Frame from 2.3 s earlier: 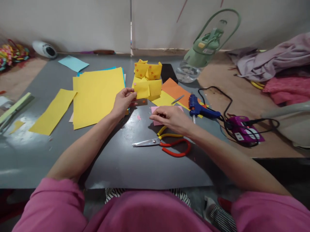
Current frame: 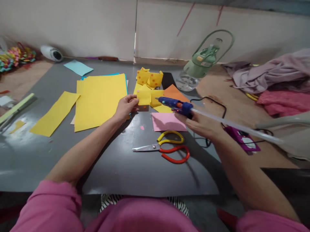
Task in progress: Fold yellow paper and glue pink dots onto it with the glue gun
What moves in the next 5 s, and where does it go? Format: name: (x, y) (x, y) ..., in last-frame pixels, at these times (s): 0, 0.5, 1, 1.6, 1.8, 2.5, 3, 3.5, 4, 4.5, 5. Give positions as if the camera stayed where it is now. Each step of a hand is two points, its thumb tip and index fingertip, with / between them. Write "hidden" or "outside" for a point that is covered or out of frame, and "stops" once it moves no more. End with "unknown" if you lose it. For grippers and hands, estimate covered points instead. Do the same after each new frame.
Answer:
blue hot glue gun: (177, 106) (157, 104) (157, 104) (157, 104) (157, 104) (158, 104) (162, 103) (184, 119) (187, 111) (177, 112) (177, 112)
right hand: (170, 112)/(167, 112) (157, 110)/(156, 111) (156, 111)/(155, 110) (156, 111)/(155, 110) (156, 111)/(154, 109) (157, 111)/(157, 113) (161, 110)/(161, 111) (190, 126)/(186, 119) (193, 119)/(188, 112) (171, 120)/(170, 120) (144, 128)/(143, 130)

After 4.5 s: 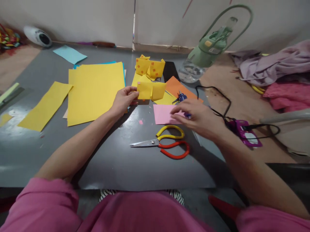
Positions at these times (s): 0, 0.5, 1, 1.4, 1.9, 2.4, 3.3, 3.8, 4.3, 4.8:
folded yellow paper piece: (151, 91) (150, 91) (150, 91) (150, 91) (145, 89) (144, 89) (149, 88) (147, 90) (146, 90) (148, 87)
small pink paper dot: hidden (141, 124) (140, 120) (147, 107) (144, 93) (141, 94) hidden hidden (139, 92) hidden
right hand: (172, 114)/(171, 114) (142, 122)/(142, 124) (142, 120)/(144, 121) (145, 108)/(148, 108) (144, 92)/(145, 94) (143, 92)/(144, 93) (143, 98)/(139, 92) (152, 94)/(141, 95) (149, 92)/(151, 95) (145, 95)/(140, 91)

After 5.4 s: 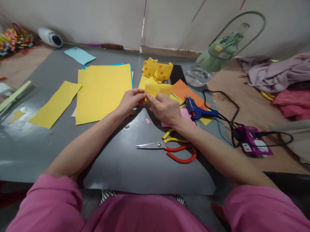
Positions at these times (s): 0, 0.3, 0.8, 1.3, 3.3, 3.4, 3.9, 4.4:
blue hot glue gun: (195, 110) (195, 110) (195, 110) (195, 110) hidden (194, 97) (164, 85) (165, 84)
left hand: (147, 95)/(147, 94) (146, 96)/(147, 95) (146, 96)/(147, 95) (146, 96)/(147, 95) (146, 95)/(145, 92) (145, 95)/(145, 93) (150, 96)/(152, 93) (151, 97)/(153, 95)
right hand: (151, 100)/(146, 95) (155, 100)/(147, 95) (156, 100)/(147, 95) (162, 96)/(157, 93) unknown

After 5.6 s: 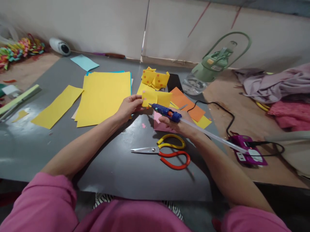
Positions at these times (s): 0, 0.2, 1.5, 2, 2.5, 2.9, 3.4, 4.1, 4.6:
folded yellow paper piece: (156, 99) (157, 100) (157, 105) (157, 108) (157, 108) (157, 108) (160, 103) (160, 97) (159, 97)
blue hot glue gun: (167, 112) (167, 112) (177, 102) (176, 104) (176, 104) (175, 103) (180, 101) (173, 113) (171, 113)
left hand: (144, 101)/(144, 98) (144, 100)/(143, 98) (154, 107)/(156, 107) (154, 109)/(156, 110) (154, 109)/(155, 111) (155, 109)/(155, 111) (154, 106)/(156, 106) (148, 100)/(151, 100) (149, 100)/(151, 100)
right hand: (157, 116)/(163, 118) (157, 117)/(160, 117) (161, 108)/(166, 105) (162, 110)/(168, 108) (162, 110)/(168, 108) (161, 110)/(168, 109) (165, 107)/(169, 106) (161, 117)/(163, 116) (159, 118)/(164, 118)

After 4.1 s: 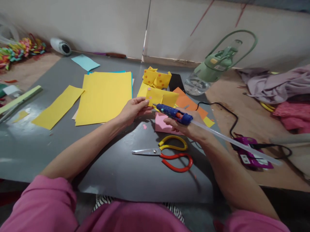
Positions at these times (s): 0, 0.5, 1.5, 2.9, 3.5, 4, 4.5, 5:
folded yellow paper piece: (161, 97) (161, 98) (156, 100) (155, 97) (155, 98) (152, 98) stops
blue hot glue gun: (175, 114) (173, 114) (196, 116) (197, 122) stops
small pink paper dot: hidden hidden hidden (144, 126) (147, 125) (153, 104) (151, 105) (150, 107)
left hand: (149, 100)/(152, 100) (150, 101)/(152, 101) (148, 101)/(148, 100) (144, 99)/(146, 99) (145, 98)/(146, 99) (146, 99)/(148, 100) (148, 101)/(149, 101) (149, 102)/(150, 102)
right hand: (162, 118)/(165, 117) (161, 119)/(166, 119) (197, 125)/(197, 118) (146, 126)/(145, 127) (146, 122)/(150, 127) (154, 104)/(155, 106) (152, 104)/(153, 106) (153, 104)/(154, 103)

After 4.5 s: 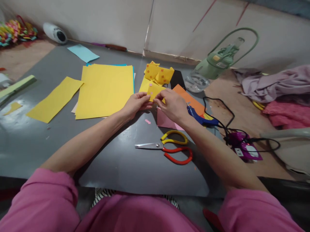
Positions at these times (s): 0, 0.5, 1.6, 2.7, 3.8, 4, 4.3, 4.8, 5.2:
folded yellow paper piece: (155, 92) (155, 92) (164, 94) (162, 93) (160, 91) (155, 99) (156, 94) (145, 94) (142, 89)
small pink paper dot: (154, 101) (153, 102) (160, 106) hidden hidden hidden hidden hidden hidden
left hand: (152, 95)/(153, 96) (152, 97)/(153, 97) (159, 103)/(157, 96) (154, 98)/(154, 98) (152, 94)/(150, 94) (144, 99)/(143, 97) (143, 90)/(144, 94) (129, 88)/(130, 92) (127, 77)/(123, 86)
right hand: (156, 99)/(156, 101) (156, 99)/(157, 98) (163, 103)/(165, 110) (160, 107)/(154, 102) (179, 92)/(177, 97) (182, 89)/(181, 100) (191, 86)/(187, 103) (171, 97)/(169, 105) (174, 94)/(170, 105)

